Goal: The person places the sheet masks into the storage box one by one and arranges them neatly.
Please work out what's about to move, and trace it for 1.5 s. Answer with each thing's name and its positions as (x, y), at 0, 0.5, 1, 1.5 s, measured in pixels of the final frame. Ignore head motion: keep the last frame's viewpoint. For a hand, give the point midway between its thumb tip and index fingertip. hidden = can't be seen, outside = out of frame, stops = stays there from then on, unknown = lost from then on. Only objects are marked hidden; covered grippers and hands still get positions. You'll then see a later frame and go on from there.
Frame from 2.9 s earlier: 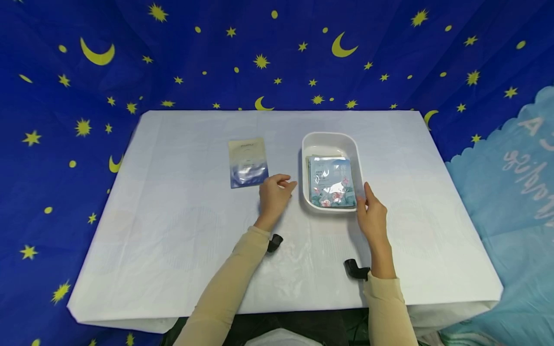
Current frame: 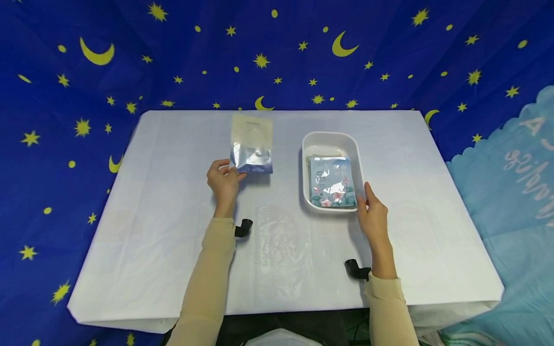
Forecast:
cream and dark blue sheet mask packet: (252, 144) (295, 150) (321, 169) (327, 172)
left hand: (232, 167) (272, 172) (300, 184) (311, 186)

